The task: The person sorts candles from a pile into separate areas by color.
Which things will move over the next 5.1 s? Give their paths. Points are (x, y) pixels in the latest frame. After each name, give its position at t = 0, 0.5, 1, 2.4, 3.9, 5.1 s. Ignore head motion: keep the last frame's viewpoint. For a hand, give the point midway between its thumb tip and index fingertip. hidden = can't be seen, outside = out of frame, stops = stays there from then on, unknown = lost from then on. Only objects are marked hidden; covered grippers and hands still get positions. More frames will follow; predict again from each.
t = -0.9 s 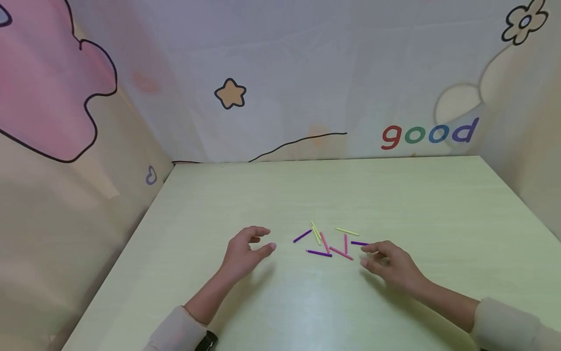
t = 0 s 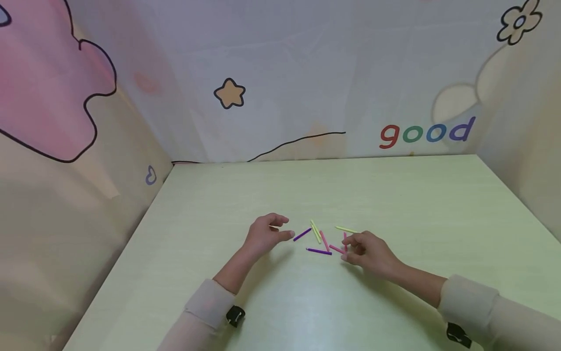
purple candle: (302, 235) (302, 235) (302, 235) (304, 237) (315, 204) (316, 194)
left hand: (293, 224) (298, 224) (303, 228) (297, 234) (308, 205) (308, 194)

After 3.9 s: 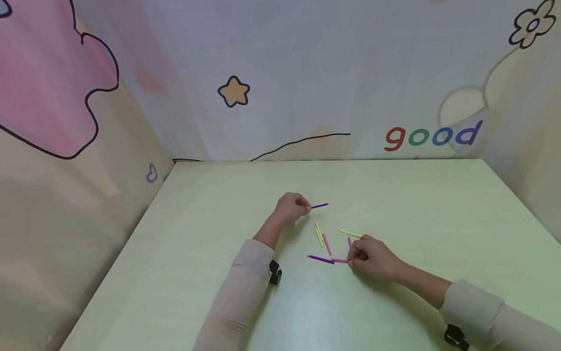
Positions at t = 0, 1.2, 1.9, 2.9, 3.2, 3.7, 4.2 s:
left hand: (311, 206) (311, 195) (310, 192) (316, 216) (314, 222) (317, 231) (319, 231)

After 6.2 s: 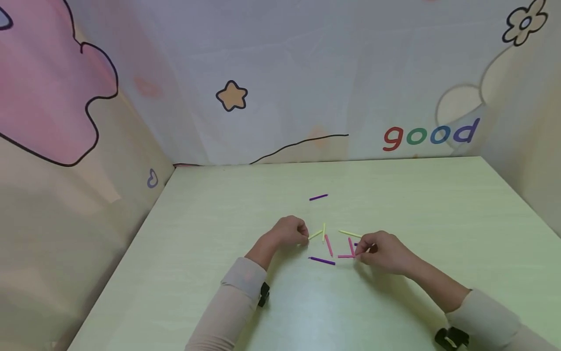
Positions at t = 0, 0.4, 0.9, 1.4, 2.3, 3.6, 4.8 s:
pink candle: (349, 256) (361, 253) (383, 240) (392, 228) (400, 226) hidden (412, 227)
right hand: (357, 252) (367, 248) (386, 237) (393, 225) (402, 223) (382, 229) (370, 242)

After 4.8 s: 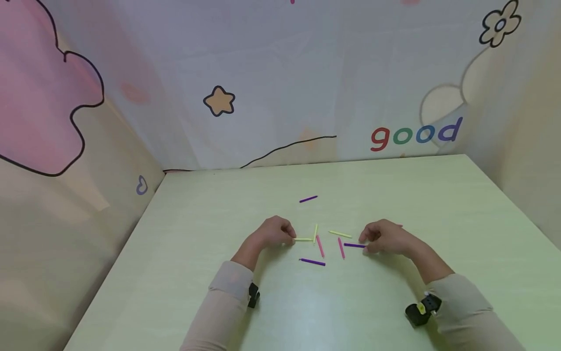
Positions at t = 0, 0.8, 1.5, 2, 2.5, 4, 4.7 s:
yellow candle: (302, 239) (303, 236) (288, 238) (266, 234) (255, 233) (254, 240) (249, 239)
left hand: (296, 235) (296, 233) (283, 234) (263, 232) (252, 232) (252, 236) (263, 234)

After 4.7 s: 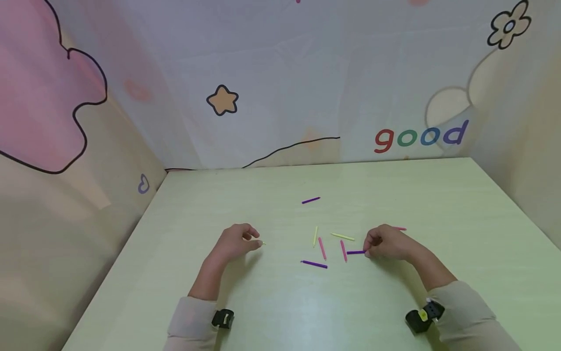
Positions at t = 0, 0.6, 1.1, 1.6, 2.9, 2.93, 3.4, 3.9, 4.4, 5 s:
purple candle: (359, 253) (358, 252) (358, 252) (358, 252) (359, 251) (359, 251) (358, 252) (360, 252) (355, 240) (348, 226)
left hand: (264, 235) (280, 237) (296, 234) (309, 236) (311, 236) (311, 236) (312, 237) (307, 236) stops
right hand: (363, 248) (362, 248) (362, 248) (362, 248) (364, 246) (364, 245) (363, 247) (367, 247) (363, 237) (356, 223)

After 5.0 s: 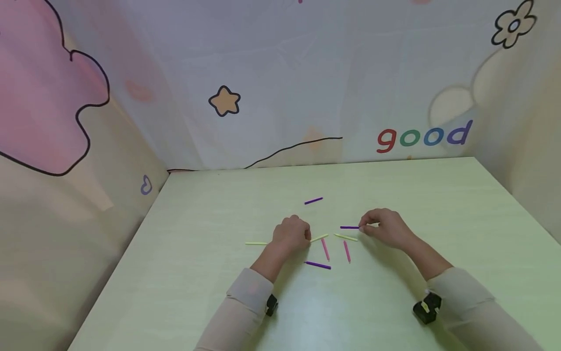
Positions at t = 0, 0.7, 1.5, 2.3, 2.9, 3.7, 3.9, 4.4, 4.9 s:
purple candle: (351, 227) (335, 211) (325, 200) stops
right hand: (359, 224) (343, 209) (334, 199) (331, 201) (331, 207) (334, 222) (336, 226) (345, 233) (348, 234)

